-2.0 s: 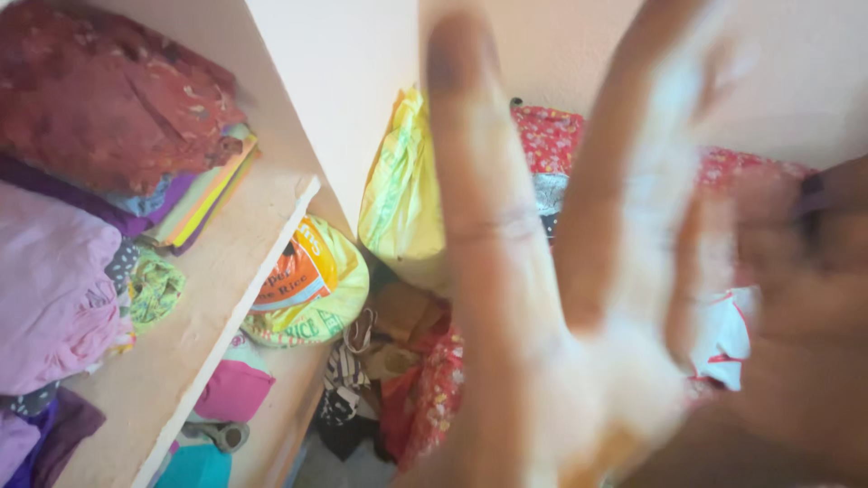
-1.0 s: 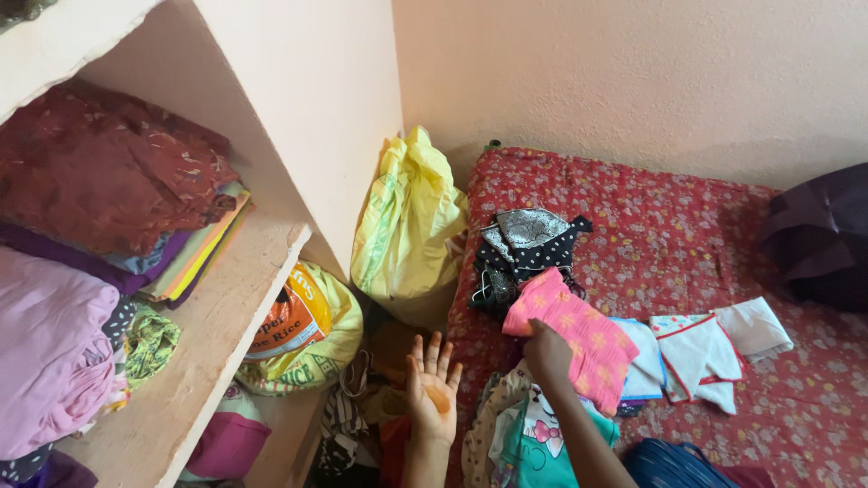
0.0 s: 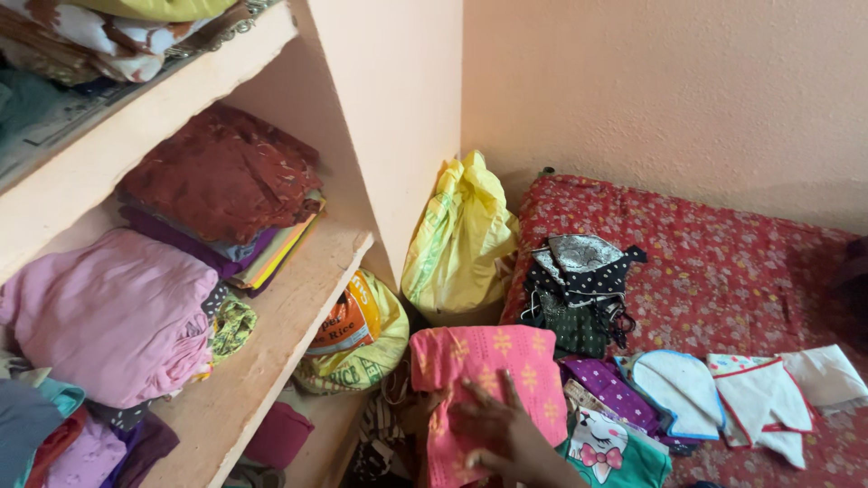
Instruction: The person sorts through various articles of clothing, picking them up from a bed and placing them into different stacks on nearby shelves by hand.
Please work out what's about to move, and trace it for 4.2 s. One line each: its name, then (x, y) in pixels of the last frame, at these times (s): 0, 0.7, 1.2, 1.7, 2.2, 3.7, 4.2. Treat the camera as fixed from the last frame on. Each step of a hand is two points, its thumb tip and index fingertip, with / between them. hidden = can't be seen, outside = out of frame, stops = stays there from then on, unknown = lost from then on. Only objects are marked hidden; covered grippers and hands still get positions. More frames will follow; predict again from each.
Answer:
pink cloth with yellow flower print: (486, 397) (471, 387) (468, 385) (426, 347) (293, 349) hidden (121, 316)
left hand: (424, 400)/(436, 385) (407, 383)/(411, 365) (414, 369)/(403, 346) (357, 367)/(363, 356) (294, 395)/(326, 368) (27, 402)/(65, 356) (77, 406)/(97, 383)
right hand: (466, 456)/(453, 424) (549, 355)/(517, 348) (532, 352)/(521, 345) (489, 329)/(480, 320) (377, 306)/(371, 296) (124, 267)/(117, 268) (157, 310)/(157, 307)

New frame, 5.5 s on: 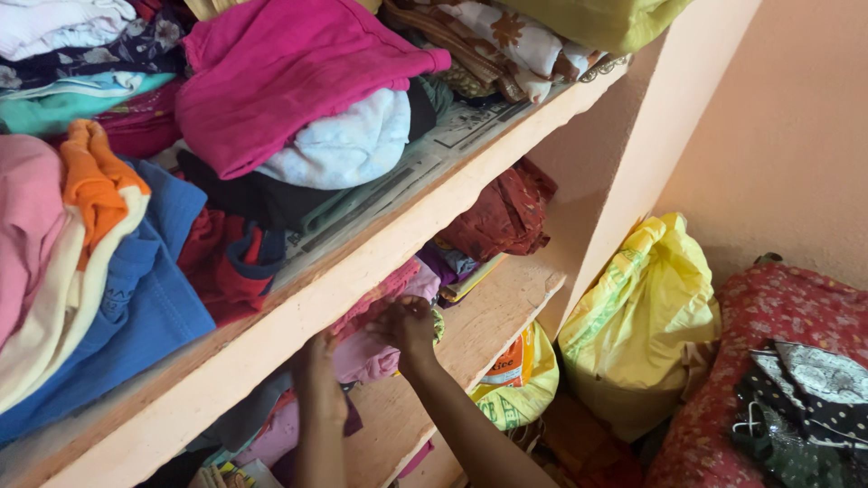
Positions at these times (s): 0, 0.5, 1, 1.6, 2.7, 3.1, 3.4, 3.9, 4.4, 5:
pink cloth with yellow flower print: (376, 297) (345, 265) stops
black polka-dot garment with silver border: (816, 389) (816, 389) (816, 389) (816, 389) (816, 389) (831, 403) (817, 389) (824, 397) (797, 400) (714, 415)
left hand: (320, 329)/(314, 312) (425, 338)/(423, 314) (504, 349)/(507, 323) (584, 371)/(589, 352) (631, 410)/(639, 403) (639, 408)/(641, 404) (641, 411)/(640, 410) (614, 406)/(618, 403) (611, 409)/(616, 406) (621, 415)/(604, 414)
right hand: (394, 305)/(399, 301) (487, 302)/(488, 304) (603, 323)/(603, 327) (705, 376)/(704, 375) (752, 450)/(784, 412) (797, 423)/(796, 413) (823, 396)/(832, 396) (835, 411)/(864, 415) (801, 411)/(796, 410) (746, 455)/(733, 438)

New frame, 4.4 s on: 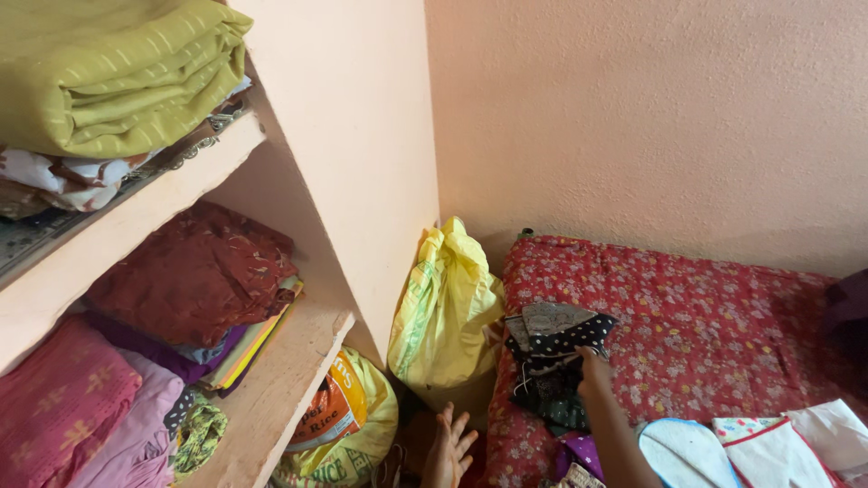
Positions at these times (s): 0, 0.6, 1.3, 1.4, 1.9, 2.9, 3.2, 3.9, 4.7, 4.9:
black polka-dot garment with silver border: (559, 338) (493, 386) (407, 416) (400, 413) (397, 433) (394, 459) (362, 467) (358, 391) outside outside
left hand: (435, 415)/(449, 404) (439, 418)/(440, 418) (377, 407)/(334, 394) (371, 405)/(329, 388) (392, 423)/(369, 387) (379, 418)/(370, 384) (340, 401)/(344, 384) (180, 368)/(218, 336) (128, 282)/(10, 180) (136, 288)/(1, 183)
right hand: (576, 340)/(575, 341) (538, 404)/(530, 392) (497, 432)/(490, 413) (502, 429)/(496, 417) (483, 420)/(479, 402) (444, 445)/(415, 422) (397, 484)/(391, 450) (412, 389)/(400, 380) outside outside

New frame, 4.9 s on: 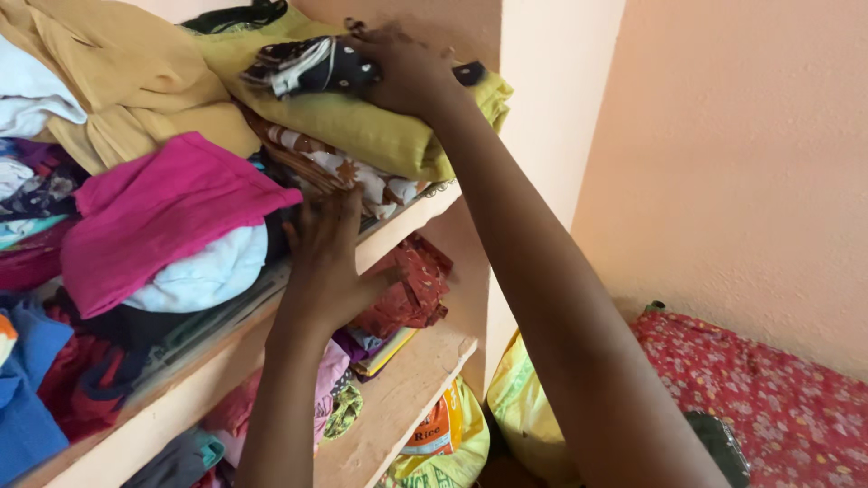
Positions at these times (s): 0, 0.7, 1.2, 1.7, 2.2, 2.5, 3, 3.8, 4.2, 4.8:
black polka-dot garment with silver border: (342, 65) (376, 63) stops
dark green patterned garment: (716, 447) (716, 447) (716, 447) (716, 447) (716, 447) (716, 447) (738, 455) (713, 462) (673, 446) (674, 460)
left hand: (405, 274)/(355, 184) (407, 287)/(363, 187) (492, 334)/(460, 256) (608, 469)/(611, 394) outside/(637, 451) outside/(640, 461) outside/(630, 467) (531, 421)/(506, 392) (518, 439)/(536, 449) (545, 468)/(540, 450)
right hand: (354, 92)/(339, 43) (456, 80)/outside (534, 215)/(515, 163) (619, 391)/(617, 349) outside/(659, 438) outside/(675, 447) (656, 473)/(662, 447) (666, 410)/(636, 406) (667, 381)/(637, 378) (680, 386)/(657, 373)

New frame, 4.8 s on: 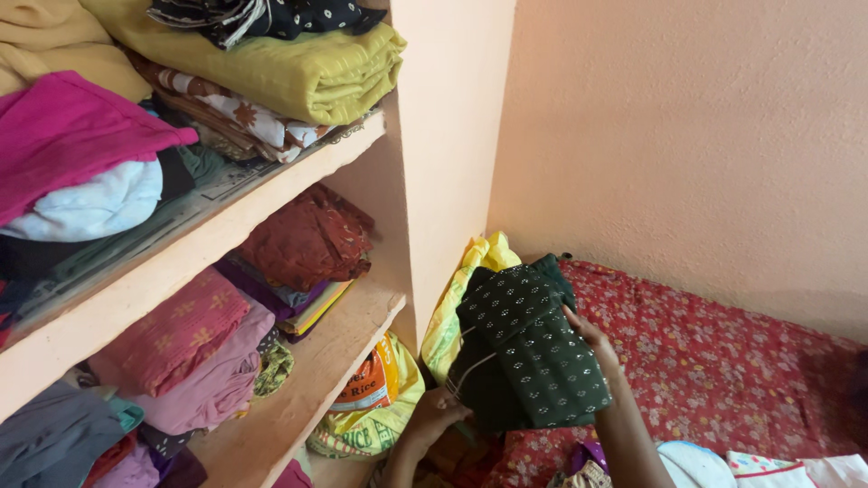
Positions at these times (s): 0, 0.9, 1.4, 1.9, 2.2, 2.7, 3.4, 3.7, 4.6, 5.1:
dark green patterned garment: (526, 347) (474, 373) (460, 382) (467, 372) (461, 372) (481, 312) (653, 51) outside outside hidden
left hand: (469, 408)/(467, 394) (486, 370)/(490, 337) (481, 370)/(487, 330) (475, 361)/(480, 320) (493, 366)/(475, 312) (437, 284)/(441, 258) (305, 197)/(283, 140) (314, 210)/(270, 126) (358, 259)/(332, 196) (524, 397)/(510, 349)
right hand: (576, 319)/(558, 311) (496, 382)/(488, 357) (478, 387)/(476, 355) (475, 370)/(475, 343) (483, 373)/(483, 339) (502, 309)/(508, 283) (455, 48)/(446, 6) (296, 11)/outside (352, 161)/(331, 118) (516, 358)/(517, 330)

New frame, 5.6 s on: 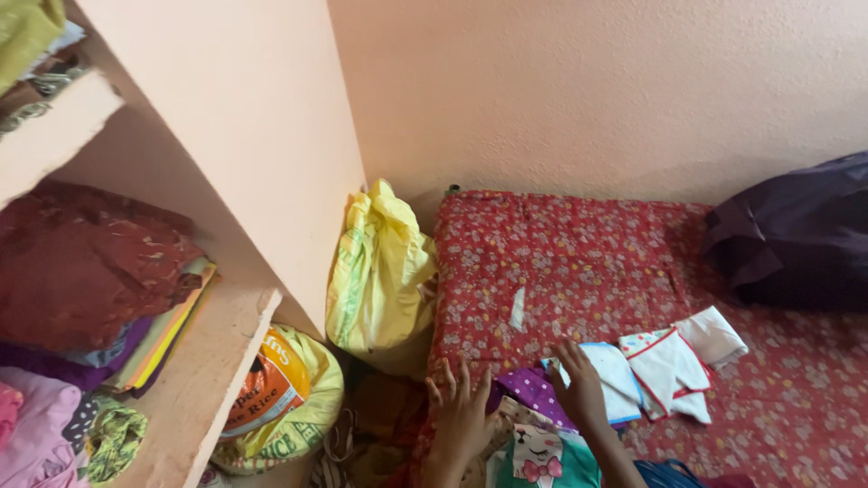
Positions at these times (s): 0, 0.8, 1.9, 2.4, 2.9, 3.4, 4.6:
white printed baby cloth with blue trim: (604, 381) (604, 381) (502, 397) (435, 383) (395, 399) (374, 398) (356, 412)
left hand: (501, 417)/(487, 365) (504, 435)/(489, 384) (469, 392)/(458, 368) (411, 388)/(402, 376) (385, 377)/(377, 351) (367, 364)/(362, 350) (334, 365)/(320, 351)
right hand: (551, 370)/(554, 345) (557, 373)/(562, 335) (524, 341)/(503, 332) (466, 326)/(466, 312) (412, 402)/(419, 394) (390, 432)/(387, 414) (371, 389)/(370, 363)

